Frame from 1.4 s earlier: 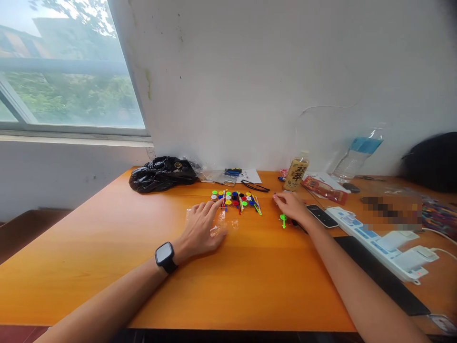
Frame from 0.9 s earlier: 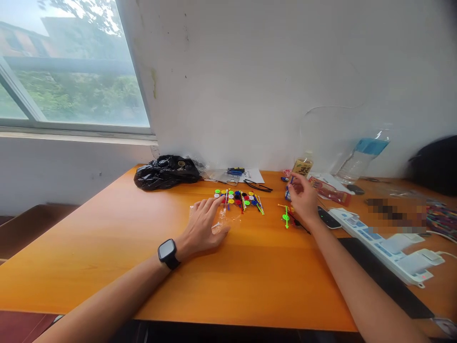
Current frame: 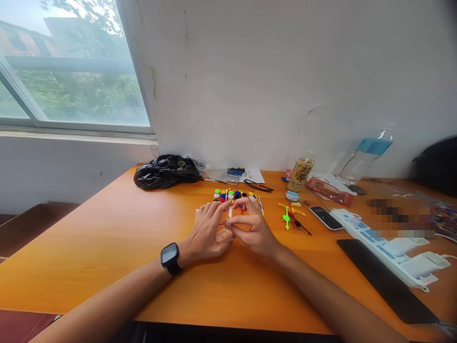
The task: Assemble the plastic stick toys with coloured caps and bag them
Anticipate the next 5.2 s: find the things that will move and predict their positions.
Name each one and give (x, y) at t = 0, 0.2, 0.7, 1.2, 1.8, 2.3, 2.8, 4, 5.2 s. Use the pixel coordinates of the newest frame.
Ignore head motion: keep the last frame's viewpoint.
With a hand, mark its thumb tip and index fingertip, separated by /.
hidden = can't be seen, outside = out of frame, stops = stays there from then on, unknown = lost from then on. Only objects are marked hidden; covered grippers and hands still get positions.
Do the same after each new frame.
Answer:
clear plastic bag: (224, 221) (224, 222) (224, 222) (222, 222) (222, 220) (224, 222) (225, 223) (227, 225) (224, 234)
blue stick toy: (230, 214) (229, 229) (228, 232) hidden hidden hidden hidden hidden hidden
yellow stick toy: (291, 209) (291, 209) (291, 209) (278, 199) (263, 189) (231, 219) (228, 225) hidden hidden
green stick toy: (287, 218) (287, 218) (287, 218) (287, 218) (287, 218) (287, 218) (287, 218) (287, 220) (231, 221)
left hand: (232, 232)/(234, 203) (228, 232)/(233, 202) (228, 231)/(231, 201) (227, 229)/(230, 200) (226, 227)/(228, 200) (230, 231)/(232, 203) (231, 233)/(234, 205) (223, 240)/(230, 207) (227, 243)/(236, 207)
right hand: (229, 222)/(224, 226) (227, 227)/(225, 229) (247, 206)/(246, 208) (284, 202)/(284, 208) (275, 185)/(271, 181) (236, 219)/(235, 219) (233, 224)/(228, 218) (282, 208)/(285, 211) (243, 220)/(238, 219)

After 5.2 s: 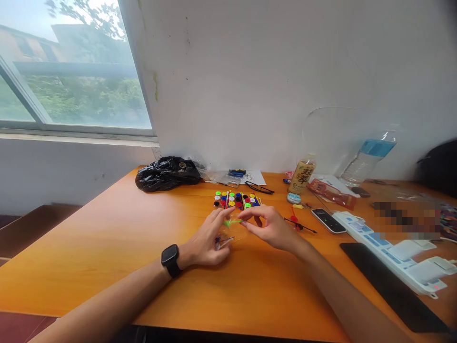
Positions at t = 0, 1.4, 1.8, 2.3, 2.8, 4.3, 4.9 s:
clear plastic bag: (225, 236) (231, 229) (231, 229) (230, 224) (228, 218) stops
yellow stick toy: hidden (228, 227) (228, 225) (226, 226) (222, 218) (223, 223) (225, 224)
green stick toy: (231, 223) (224, 233) (225, 236) (226, 236) (225, 229) (228, 232) (229, 232)
red stick toy: (294, 220) (294, 220) (295, 213) (266, 169) (237, 203) (233, 223) (233, 226)
black stick toy: (300, 227) (300, 227) (300, 227) (300, 227) (300, 227) (302, 224) (243, 182)
left hand: (227, 245)/(237, 210) (237, 249)/(235, 239) (237, 249)/(237, 240) (239, 254)/(237, 241) (237, 239)/(236, 223) (237, 235)/(235, 230) (240, 240)/(235, 232)
right hand: (243, 223)/(239, 222) (291, 198)/(290, 199) (289, 203)/(288, 204) (280, 164)/(280, 161) (238, 193)/(235, 194) (293, 226)/(289, 217) (248, 172)/(246, 171)

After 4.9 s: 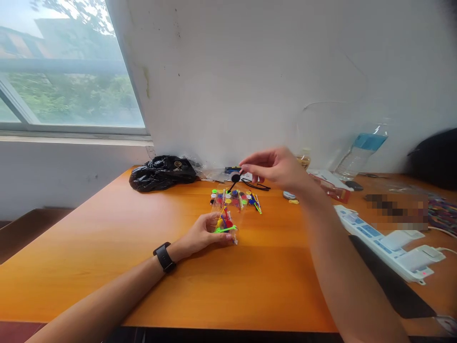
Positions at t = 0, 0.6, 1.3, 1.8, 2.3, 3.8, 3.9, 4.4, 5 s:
clear plastic bag: (227, 215) (226, 216) (223, 207) (222, 219) (223, 237) (223, 239) (223, 239) (222, 244) (225, 241)
blue stick toy: hidden hidden hidden hidden (230, 248) (228, 251) (228, 253) (228, 259) (234, 256)
yellow stick toy: (221, 221) (219, 218) (216, 213) (214, 237) (212, 245) (213, 250) (212, 250) (211, 253) (215, 250)
green stick toy: (224, 230) (223, 228) (223, 216) (220, 237) (218, 250) (217, 256) (216, 257) (215, 262) (219, 258)
red stick toy: (227, 223) (227, 220) (226, 209) (227, 235) (226, 249) (225, 254) (224, 256) (224, 262) (229, 258)
black stick toy: (236, 178) (219, 210) (221, 206) (219, 221) (223, 233) (221, 237) (221, 237) (221, 242) (223, 239)
left hand: (235, 237)/(231, 228) (234, 234)/(231, 223) (231, 223)/(230, 207) (231, 225)/(231, 221) (230, 223)/(232, 224) (219, 212)/(221, 208) (218, 211)/(219, 208) (223, 216)/(221, 212) (218, 214)/(220, 212)
right hand: (242, 168)/(240, 168) (221, 195)/(219, 199) (234, 197)/(232, 203) (229, 199)/(226, 179) (233, 212)/(234, 196) (236, 214)/(234, 212) stops

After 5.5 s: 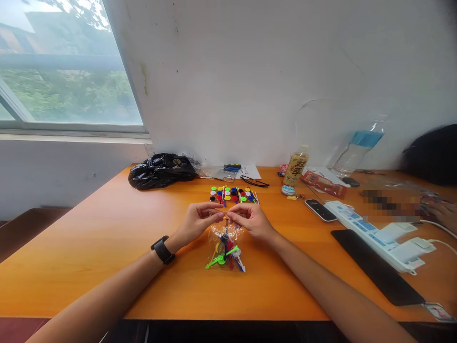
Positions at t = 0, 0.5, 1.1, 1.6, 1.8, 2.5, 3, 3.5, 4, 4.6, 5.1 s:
clear plastic bag: (225, 242) (228, 233) (225, 239) (222, 240) (223, 239) (219, 224) (171, 198) (159, 198) stops
blue stick toy: (233, 256) (238, 245) (233, 250) (230, 251) (230, 251) hidden hidden hidden hidden hidden hidden
green stick toy: (221, 259) (224, 247) (222, 253) (217, 253) (217, 252) hidden hidden hidden hidden hidden hidden
red stick toy: (229, 252) (234, 244) (229, 250) (227, 243) (227, 242) hidden hidden hidden hidden hidden hidden
black stick toy: (225, 239) (227, 229) (226, 234) (222, 236) (223, 235) hidden hidden hidden hidden hidden hidden
left hand: (225, 216)/(224, 209) (217, 209)/(218, 207) (224, 213)/(224, 205) (224, 214)/(220, 221) (221, 210)/(219, 219) (218, 238)/(224, 229) (175, 205)/(177, 197) (213, 213)/(205, 220) stops
right hand: (229, 214)/(227, 215) (238, 209)/(235, 207) (229, 214)/(228, 215) (232, 216)/(234, 218) (234, 215)/(236, 217) (227, 219)/(233, 227) (227, 224)/(232, 233) (244, 218)/(242, 223) (260, 199)/(260, 196) (262, 196)/(262, 196) (262, 194)/(262, 194)

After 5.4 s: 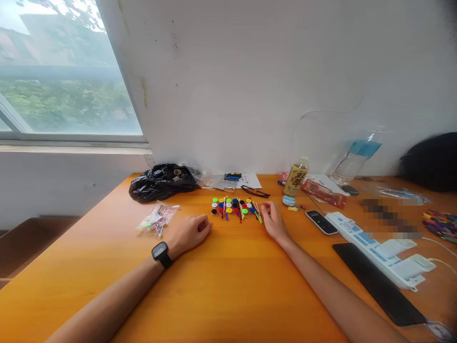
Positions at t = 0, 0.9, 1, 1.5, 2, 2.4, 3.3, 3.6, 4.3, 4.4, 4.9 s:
clear plastic bag: hidden (211, 179) (212, 180) (219, 204) (226, 212) (224, 212) (213, 200) (218, 188) (230, 179) stops
left hand: (210, 223)/(202, 231) (211, 179)/(208, 180) (210, 178)/(208, 180) (213, 186)/(212, 181) (223, 199)/(224, 186) (225, 189)/(215, 193) (218, 190)/(205, 195) (217, 175)/(211, 183) (240, 205)/(232, 156) (240, 201)/(232, 156) (227, 191)/(227, 158)
right hand: (263, 205)/(263, 204) (264, 205)/(263, 204) (264, 205)/(263, 204) (250, 179)/(247, 177) (228, 200)/(226, 192) (233, 207)/(235, 206) (246, 197)/(236, 187) (244, 183)/(240, 165) (243, 177)/(241, 156) (243, 176)/(242, 156) (245, 172)/(245, 165)

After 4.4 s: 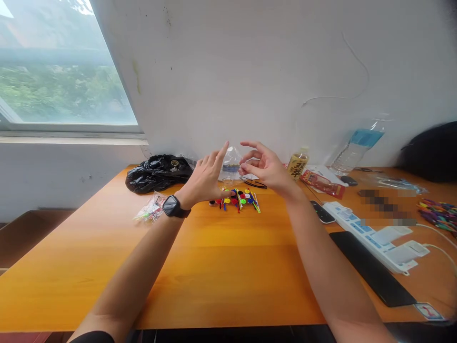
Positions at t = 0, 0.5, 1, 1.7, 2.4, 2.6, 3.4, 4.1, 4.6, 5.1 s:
clear plastic bag: (228, 167) (229, 167) (225, 168) (228, 172) (233, 176) (233, 175) (230, 169) (222, 171) (208, 174) hidden
left hand: (237, 191)/(230, 144) (225, 181)/(224, 146) (225, 177)/(221, 148) (231, 186)/(234, 153) (235, 194)/(245, 155) (233, 192)/(241, 153) (227, 182)/(229, 150) (209, 185)/(209, 159) (204, 190)/(204, 180) (211, 206)/(212, 203)
right hand: (241, 164)/(240, 144) (243, 161)/(243, 153) (228, 171)/(225, 158) (245, 153)/(237, 162) (237, 170)/(224, 170) (241, 163)/(226, 168) (248, 163)/(243, 161) (248, 167)/(245, 168) (222, 205)/(226, 208) (221, 206)/(220, 204)

